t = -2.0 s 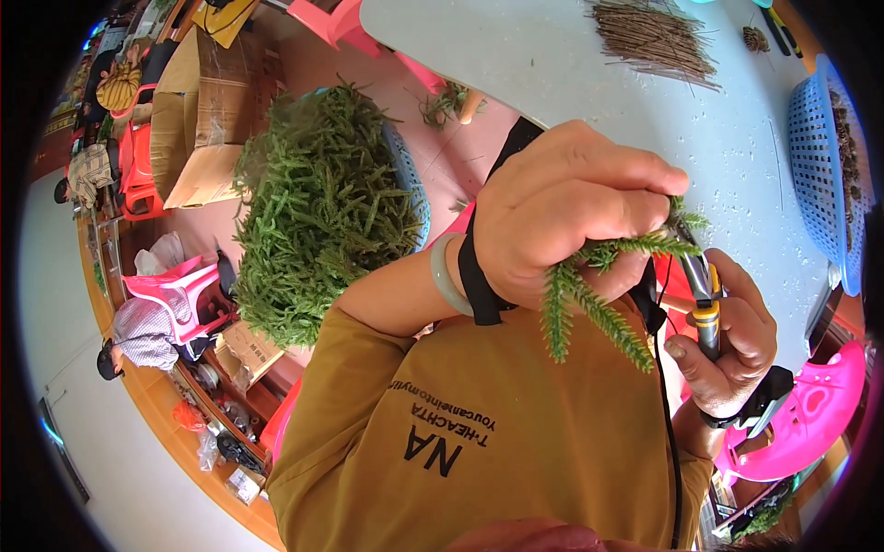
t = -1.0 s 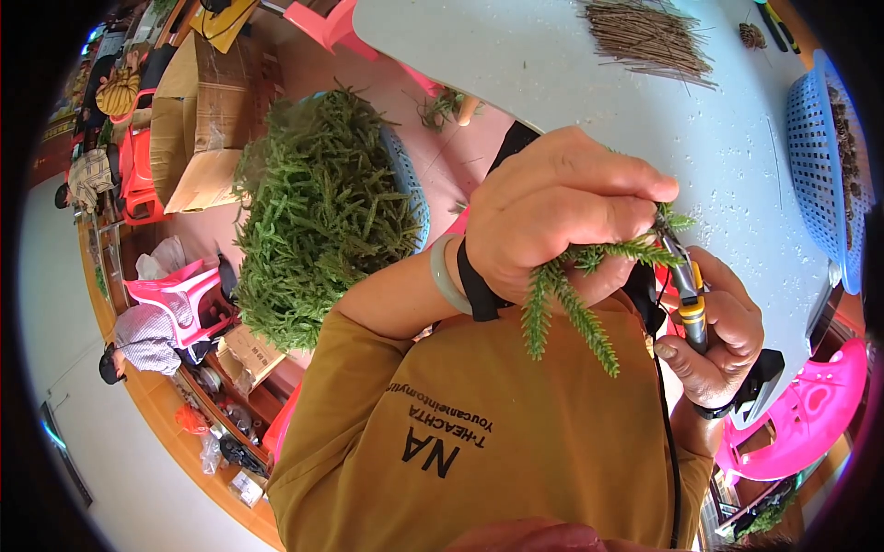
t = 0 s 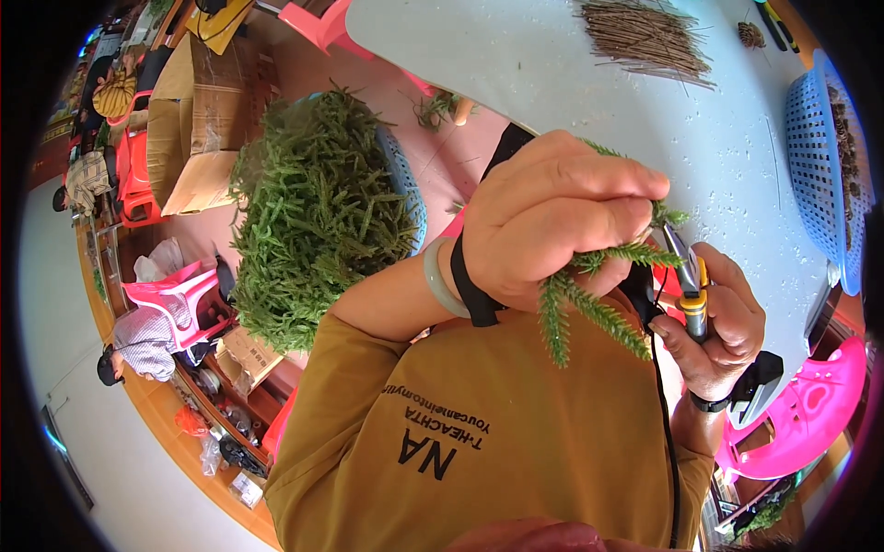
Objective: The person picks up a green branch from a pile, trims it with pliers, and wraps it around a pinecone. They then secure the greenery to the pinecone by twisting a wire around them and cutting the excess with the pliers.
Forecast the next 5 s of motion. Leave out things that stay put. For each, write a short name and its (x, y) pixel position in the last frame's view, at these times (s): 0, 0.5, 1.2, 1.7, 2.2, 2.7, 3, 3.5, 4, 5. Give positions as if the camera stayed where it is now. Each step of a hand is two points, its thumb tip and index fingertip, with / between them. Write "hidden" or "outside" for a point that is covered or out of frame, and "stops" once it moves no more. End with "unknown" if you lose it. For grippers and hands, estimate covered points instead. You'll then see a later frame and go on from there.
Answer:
yellow-handled needle-nose pliers: (692, 290) (706, 270) (700, 285) (706, 280) (707, 270) (706, 259) (707, 254) (705, 270) (708, 281) (697, 303)
green sprig wreath with pinecone: (605, 259) (595, 220) (588, 243) (603, 235) (617, 260) (654, 244) (631, 229) (614, 229) (591, 212) (602, 191)
left hand: (617, 236)/(638, 216) (632, 215)/(637, 185) (638, 228)/(639, 216) (638, 229)/(644, 202) (644, 216)/(666, 188) (654, 263)/(671, 197) (645, 245)/(649, 172) (615, 233)/(661, 185) (651, 237)/(644, 174) (630, 244)/(654, 239)
right hand: (651, 322)/(683, 302) (665, 317)/(699, 291) (662, 334)/(692, 304) (668, 315)/(700, 293) (671, 304)/(700, 281) (665, 304)/(697, 282) (667, 306)/(697, 277) (663, 330)/(692, 290) (668, 348)/(693, 305) (652, 339)/(686, 324)

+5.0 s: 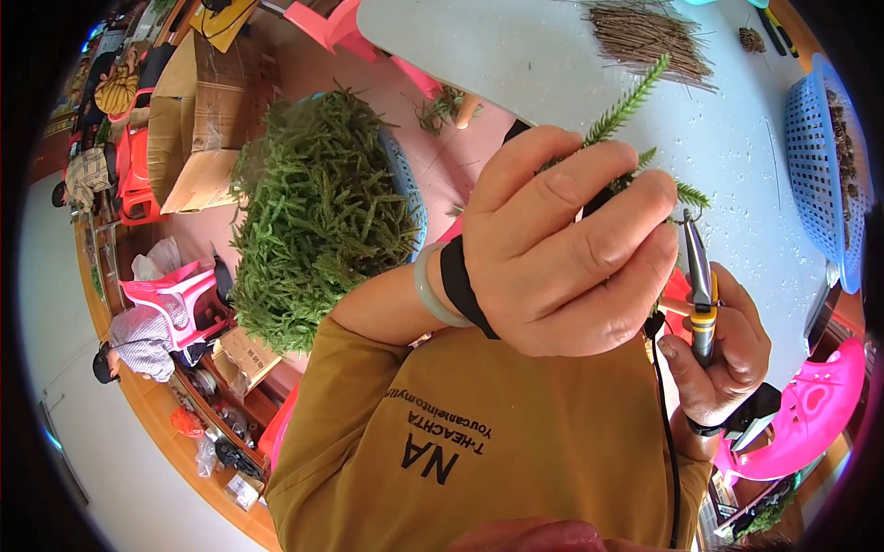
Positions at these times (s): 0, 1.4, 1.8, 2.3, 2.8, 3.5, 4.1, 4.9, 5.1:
yellow-handled needle-nose pliers: (702, 301) (743, 287) (739, 282) (740, 276) (735, 270) (697, 276) (694, 283) (684, 269) (681, 267)
green sprig wreath with pinecone: (615, 186) (624, 261) (639, 270) (639, 271) (639, 265) (614, 251) (616, 262) (627, 253) (628, 250)
left hand: (640, 239)/(666, 232) (615, 231)/(648, 192) (624, 208)/(648, 193) (625, 207)/(646, 195) (615, 200)/(644, 189) (639, 230)/(633, 188) (622, 225)/(630, 193) (618, 211)/(633, 189) (619, 230)/(625, 194)
right hand: (658, 336)/(691, 322) (732, 298)/(758, 304) (735, 290)/(760, 305) (737, 283)/(759, 298) (735, 282)/(756, 295) (653, 339)/(680, 308) (653, 353)/(680, 310) (647, 318)/(678, 296) (648, 312)/(679, 297)

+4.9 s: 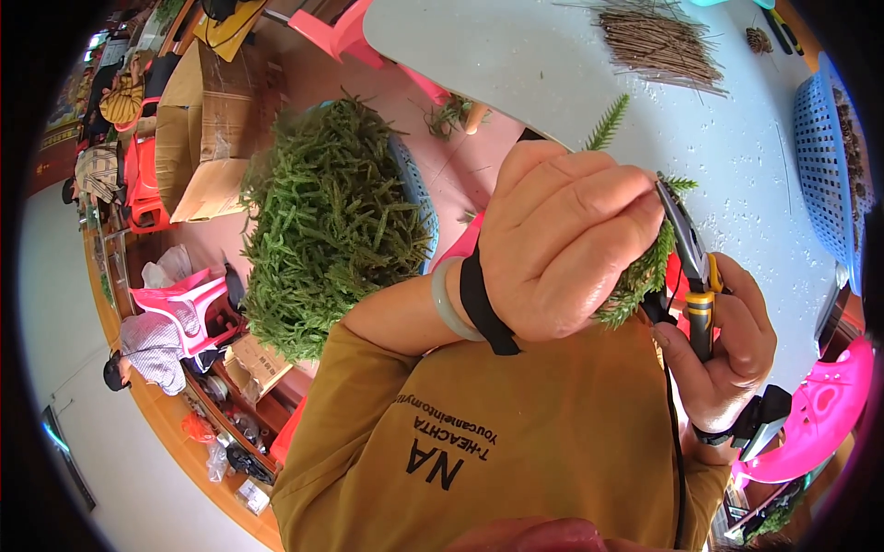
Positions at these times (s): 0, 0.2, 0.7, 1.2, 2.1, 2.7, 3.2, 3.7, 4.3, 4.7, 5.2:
yellow-handled needle-nose pliers: (698, 280) (695, 278) (705, 274) (704, 285) (700, 274) (718, 290) (711, 294) (713, 289) (713, 283) (707, 286) (696, 278)
green sprig wreath with pinecone: (642, 269) (643, 266) (617, 233) (623, 257) (611, 221) (613, 234) (609, 241) (611, 249) (609, 251) (613, 256) (608, 264)
left hand: (633, 225)/(650, 206) (634, 245)/(641, 210) (646, 238)/(653, 199) (645, 256)/(654, 221) (639, 245)/(651, 205) (652, 239)/(657, 207) (649, 237)/(654, 206) (640, 217)/(644, 199) (638, 221)/(648, 202) (640, 227)/(649, 221) (645, 244)/(656, 242)
right hand: (661, 330)/(691, 308) (662, 323)/(693, 308) (665, 324)/(692, 297) (665, 331)/(692, 303) (664, 325)/(689, 297) (682, 347)/(709, 311) (676, 344)/(707, 312) (683, 324)/(715, 307) (674, 329)/(707, 305) (673, 332)/(705, 301) (667, 324)/(697, 295)

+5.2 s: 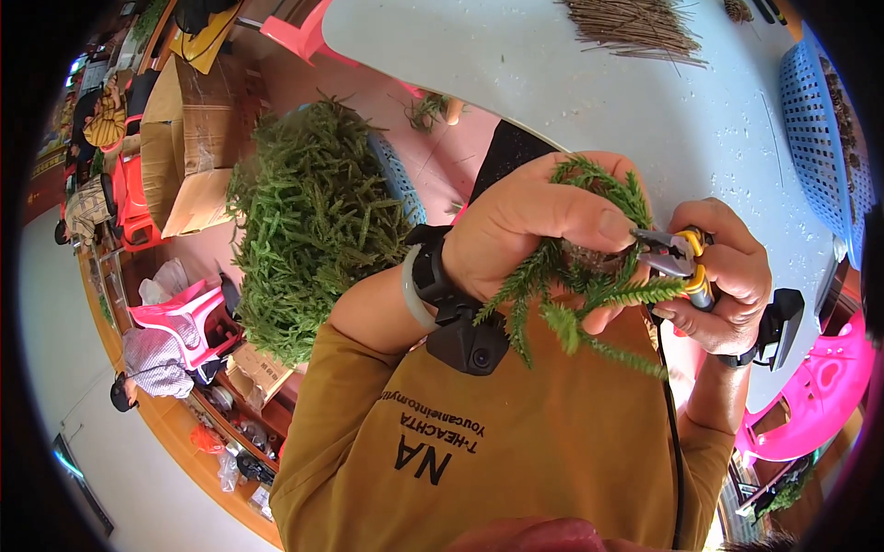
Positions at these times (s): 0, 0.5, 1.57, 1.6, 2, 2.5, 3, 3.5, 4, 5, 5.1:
yellow-handled needle-nose pliers: (684, 261) (673, 254) (716, 307) (717, 307) (695, 297) (683, 283) (663, 248) (705, 230) (748, 215) (744, 241) (744, 243)
green sprig wreath with pinecone: (583, 253) (588, 247) (572, 213) (573, 217) (582, 248) (583, 257) (569, 203) hidden hidden hidden hidden
brown pinecone with wire: (732, 8) (732, 8) (732, 8) (732, 8) (732, 8) (732, 8) (732, 8) (732, 8) (732, 8) (761, 69) (762, 73)
small brown pinecone with wire: (742, 14) (742, 14) (742, 14) (742, 14) (742, 14) (742, 14) (742, 14) (742, 14) (742, 14) (738, 67) (738, 69)
left hand: (617, 230)/(634, 226) (614, 224)/(624, 219) (607, 227)/(603, 159) (607, 230)/(604, 162) (598, 250)/(605, 192) (597, 246)/(621, 199) (602, 206)/(599, 164) unknown
right hand: (655, 310)/(686, 278) (650, 295)/(683, 274) (673, 358)/(711, 326) (671, 359)/(709, 327) (654, 352)/(693, 322) (651, 339)/(685, 313) (649, 308)/(677, 278) (690, 288)/(712, 266) (730, 260)/(749, 249) (726, 283)/(750, 274) (727, 286)/(750, 276)

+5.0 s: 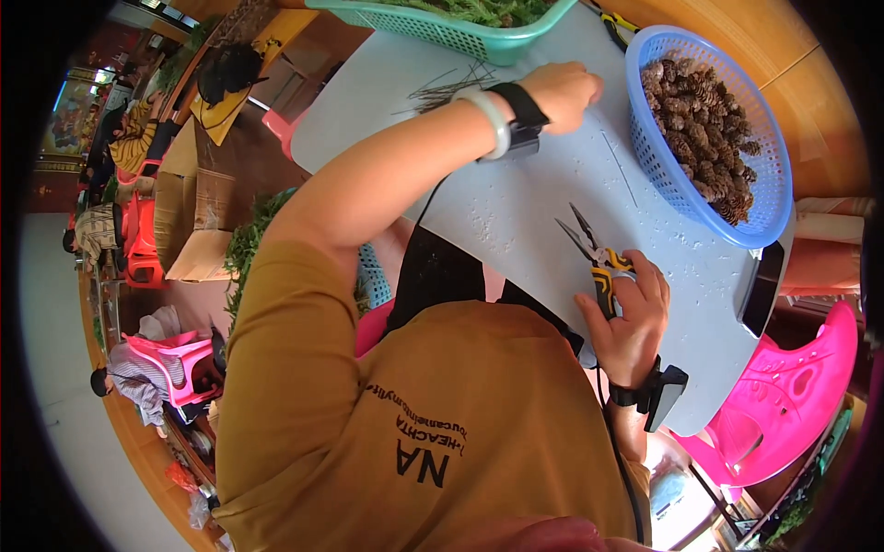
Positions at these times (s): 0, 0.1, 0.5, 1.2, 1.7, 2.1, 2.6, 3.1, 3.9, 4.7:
yellow-handled needle-nose pliers: (602, 262) (604, 265) (608, 267) (628, 259) stops
forked green branch: hidden hidden hidden hidden hidden hidden hidden hidden (255, 269) (450, 263)
brown pinecone with wire: (558, 102) (556, 106) (549, 125) (516, 272) (479, 283) (457, 289) (455, 299) (455, 295) (455, 306) (520, 284)
small brown pinecone with wire: (581, 113) (580, 118) (573, 137) stops
left hand: (559, 102)/(582, 95) (557, 121)/(581, 113) (544, 135)/(571, 90) (541, 282)/(539, 198) (453, 302)/(428, 268) (298, 228)/(287, 219) (298, 244)/(281, 243) (257, 277)/(241, 282) (228, 277)/(218, 265) (423, 248)/(445, 196)
right hand: (588, 302)/(611, 288) (591, 305)/(613, 291) (596, 305)/(619, 291) (616, 279)/(639, 264) (520, 256)/(512, 237) (487, 284)/(470, 261) (476, 296)/(464, 277) (471, 293)/(464, 274) (468, 302)/(458, 283) (554, 303)/(561, 255)

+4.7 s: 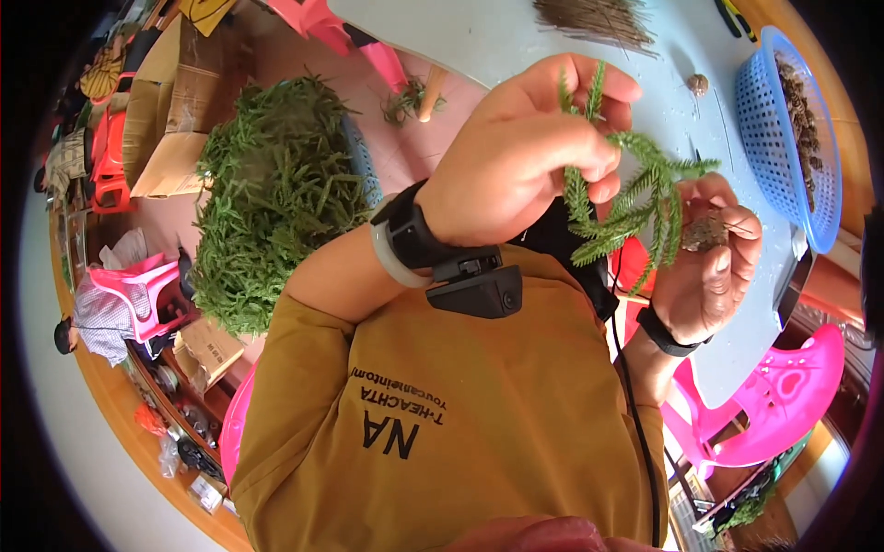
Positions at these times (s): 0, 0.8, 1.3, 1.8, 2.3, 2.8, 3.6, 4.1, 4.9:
forked green branch: (635, 179) (667, 210) (674, 207) (653, 203) (677, 218) (655, 198) (646, 184) (651, 185) (654, 180)
brown pinecone with wire: (704, 232) (652, 302) (647, 299) (647, 295) (671, 308) (658, 302) (668, 292) (648, 268) (648, 250)
left hand: (604, 148)/(639, 89) (629, 178)/(644, 130) (637, 220)/(641, 139) (609, 183)/(617, 119) (614, 264)/(641, 236) (612, 274)/(647, 184) (622, 231)/(634, 175) (616, 255)/(635, 208) (610, 236)/(622, 206)
right hand: (720, 261)/(725, 209) (683, 329)/(669, 280) (673, 317)/(663, 272) (672, 326)/(665, 280) (703, 326)/(688, 282) (683, 322)/(671, 276) (675, 330)/(687, 279) (645, 295)/(669, 252) (638, 261)/(669, 240)

